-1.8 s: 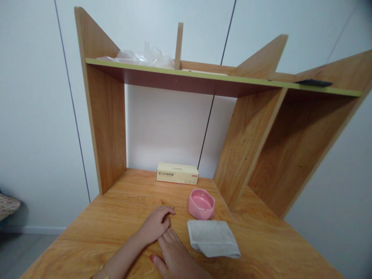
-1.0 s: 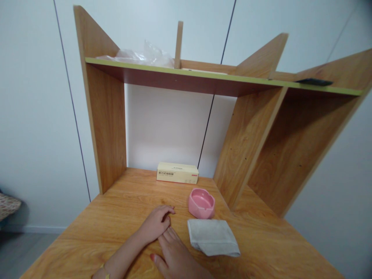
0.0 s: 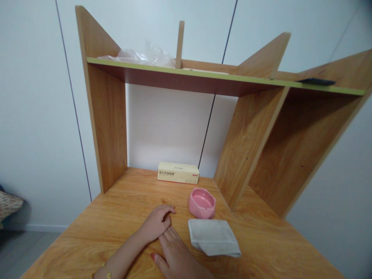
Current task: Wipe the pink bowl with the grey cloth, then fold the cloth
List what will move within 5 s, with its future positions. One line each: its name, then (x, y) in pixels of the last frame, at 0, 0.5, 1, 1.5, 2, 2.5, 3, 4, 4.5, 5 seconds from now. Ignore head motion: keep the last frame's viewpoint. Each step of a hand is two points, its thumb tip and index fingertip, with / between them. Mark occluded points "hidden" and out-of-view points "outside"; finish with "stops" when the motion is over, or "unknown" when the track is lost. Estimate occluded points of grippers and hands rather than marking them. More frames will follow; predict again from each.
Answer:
pink bowl: (202, 203) (202, 203) (202, 203) (202, 203) (202, 203) (199, 203) (197, 202) (139, 193) stops
grey cloth: (214, 237) (214, 237) (214, 237) (214, 237) (214, 237) (214, 237) (214, 237) (214, 237) (214, 237) (205, 237)
left hand: (166, 222)/(176, 216) (167, 221)/(176, 216) (167, 221)/(176, 216) (166, 220)/(176, 216) (166, 221)/(176, 216) (167, 220)/(176, 216) (174, 227)/(181, 218) (177, 231)/(182, 220) (177, 225)/(183, 215) (177, 239)/(185, 238)
right hand: (155, 261)/(152, 228) (156, 261)/(152, 228) (156, 261)/(152, 229) (155, 261)/(152, 229) (155, 261)/(152, 228) (204, 197)/(204, 191) (208, 198)/(204, 202) (151, 189)/(149, 192) (188, 203)/(183, 200) (199, 228)/(198, 223)

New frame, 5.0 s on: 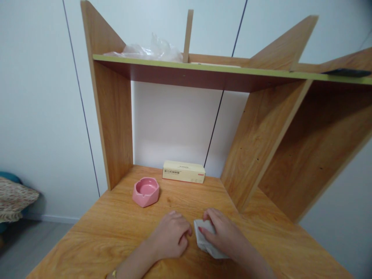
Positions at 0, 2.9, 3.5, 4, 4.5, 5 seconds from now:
grey cloth: (213, 240) (141, 223) stops
right hand: (205, 229)/(205, 224) (167, 213)/(170, 214) (193, 226)/(187, 207) (188, 226)/(186, 208) stops

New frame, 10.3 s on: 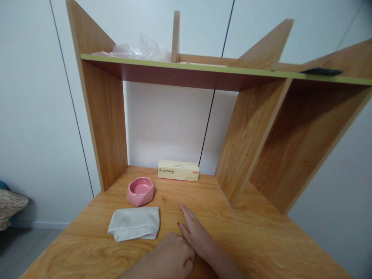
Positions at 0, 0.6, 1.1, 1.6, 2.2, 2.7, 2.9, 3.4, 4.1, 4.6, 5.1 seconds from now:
pink bowl: (140, 191) (140, 191) (140, 191) (140, 191) (140, 191) (140, 191) (140, 191) (140, 191) (140, 191) (140, 191) (150, 195)
grey cloth: (134, 223) (134, 223) (134, 223) (134, 223) (134, 223) (134, 223) (134, 223) (134, 223) (134, 223) (134, 223) (197, 218)
left hand: (186, 259)/(187, 269) (187, 259)/(188, 269) (186, 259)/(187, 268) (186, 259)/(188, 269) (186, 259)/(188, 268) (187, 259)/(188, 267) (186, 260)/(188, 267) (188, 263)/(188, 267) (154, 192)/(157, 193) (133, 190)/(132, 189) unknown
right hand: (181, 225)/(180, 207) (181, 225)/(180, 207) (181, 224)/(179, 207) (181, 225)/(180, 207) (181, 225)/(179, 207) (181, 224)/(179, 208) (181, 224)/(179, 207) (181, 225)/(180, 208) (162, 240)/(158, 218) (150, 237)/(150, 220) (211, 206)/(205, 207)

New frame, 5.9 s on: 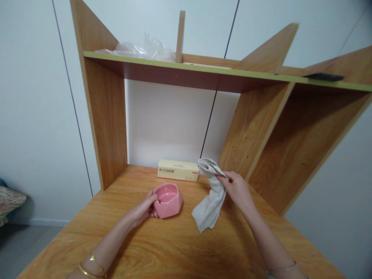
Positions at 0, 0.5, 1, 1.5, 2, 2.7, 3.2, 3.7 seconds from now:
pink bowl: (167, 201) (169, 205) (172, 207) (176, 208) (178, 205) (178, 210) (179, 203) (176, 208)
grey cloth: (212, 198) (207, 197) (198, 205) (204, 210) stops
right hand: (219, 176)/(215, 175) (203, 184)/(198, 183) (184, 205)/(181, 200) (185, 209)/(193, 194) (189, 205)/(197, 193) (189, 205)/(196, 191) (191, 203)/(198, 190) (187, 206)/(196, 190)

